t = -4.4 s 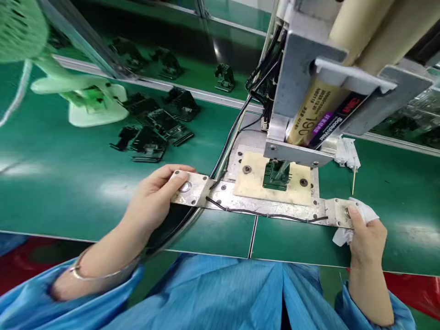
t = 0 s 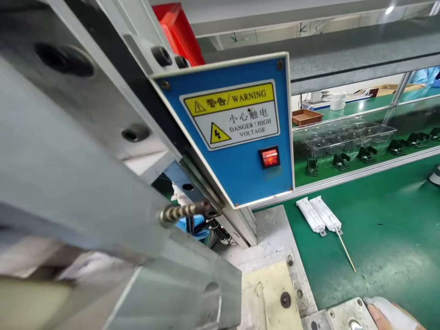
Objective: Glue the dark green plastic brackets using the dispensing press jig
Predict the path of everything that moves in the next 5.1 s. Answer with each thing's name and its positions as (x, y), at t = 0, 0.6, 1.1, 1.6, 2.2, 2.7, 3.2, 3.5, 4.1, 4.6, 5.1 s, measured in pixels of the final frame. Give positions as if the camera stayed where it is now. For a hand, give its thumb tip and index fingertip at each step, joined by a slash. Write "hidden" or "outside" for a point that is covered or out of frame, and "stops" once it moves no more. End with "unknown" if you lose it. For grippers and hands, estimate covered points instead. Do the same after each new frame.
dark green plastic bracket: hidden hidden outside (257, 296) (261, 300) stops
white wiping cloth: hidden hidden (402, 322) (402, 312) (390, 307) (394, 308) (393, 311) (393, 314) (398, 318) (399, 315) (400, 315)

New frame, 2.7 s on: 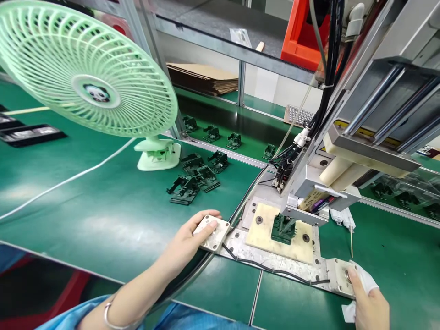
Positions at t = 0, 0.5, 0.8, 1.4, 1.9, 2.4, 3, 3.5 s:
right hand: (347, 270)/(356, 290) (345, 267)/(352, 290) (346, 268)/(353, 289) (349, 269)/(353, 278) stops

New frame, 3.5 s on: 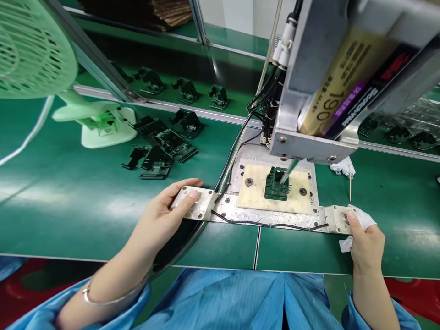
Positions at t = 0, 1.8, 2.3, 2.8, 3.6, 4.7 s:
dark green plastic bracket: hidden hidden hidden (201, 136) (271, 216) (276, 187)
white wiping cloth: (360, 225) hidden hidden (351, 225) stops

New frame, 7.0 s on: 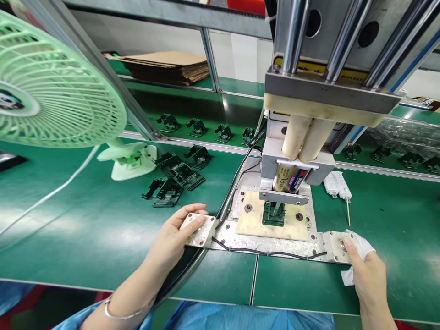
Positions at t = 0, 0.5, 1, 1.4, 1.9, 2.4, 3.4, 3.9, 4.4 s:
dark green plastic bracket: (274, 213) (274, 213) (274, 213) (274, 213) (274, 213) (274, 213) outside outside (263, 312)
white wiping cloth: (358, 252) (358, 253) (359, 253) (359, 253) (360, 253) (360, 253) outside outside outside
left hand: (208, 215)/(204, 208) (207, 216)/(204, 207) (206, 215)/(204, 208) (206, 215)/(204, 208) (208, 215)/(204, 208) (251, 222)/(244, 190) outside outside outside/(255, 286)
right hand: (342, 239)/(351, 259) (342, 239)/(350, 256) (341, 240)/(350, 256) (342, 240)/(349, 256) (343, 239)/(350, 254) (342, 240)/(349, 253) outside outside outside/(335, 316)

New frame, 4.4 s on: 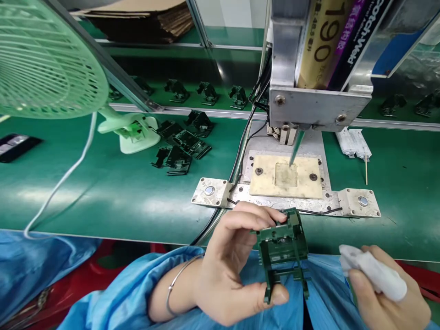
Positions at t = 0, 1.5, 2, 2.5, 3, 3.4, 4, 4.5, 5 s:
dark green plastic bracket: hidden hidden hidden (246, 182) (287, 169) stops
white wiping cloth: (373, 271) hidden hidden (390, 218) (390, 218) (392, 217) (380, 206) (379, 205) (384, 203)

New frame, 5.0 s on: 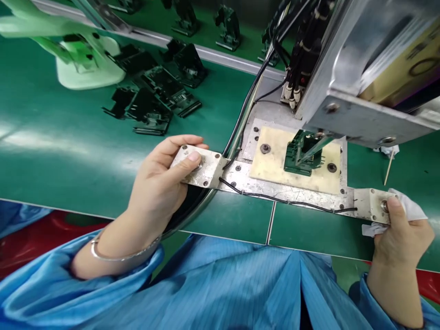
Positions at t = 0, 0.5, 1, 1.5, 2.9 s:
white wiping cloth: (401, 210) (402, 209) (400, 209) (389, 210) (388, 212)
left hand: (207, 153)/(200, 141) (202, 155)/(199, 140) (205, 154)/(199, 141) (204, 151)/(200, 140) (227, 153)/(214, 113)
right hand: (385, 197)/(393, 193) (387, 197)/(396, 193) (386, 196)/(392, 194) (376, 196)/(377, 197) (373, 196)/(371, 200)

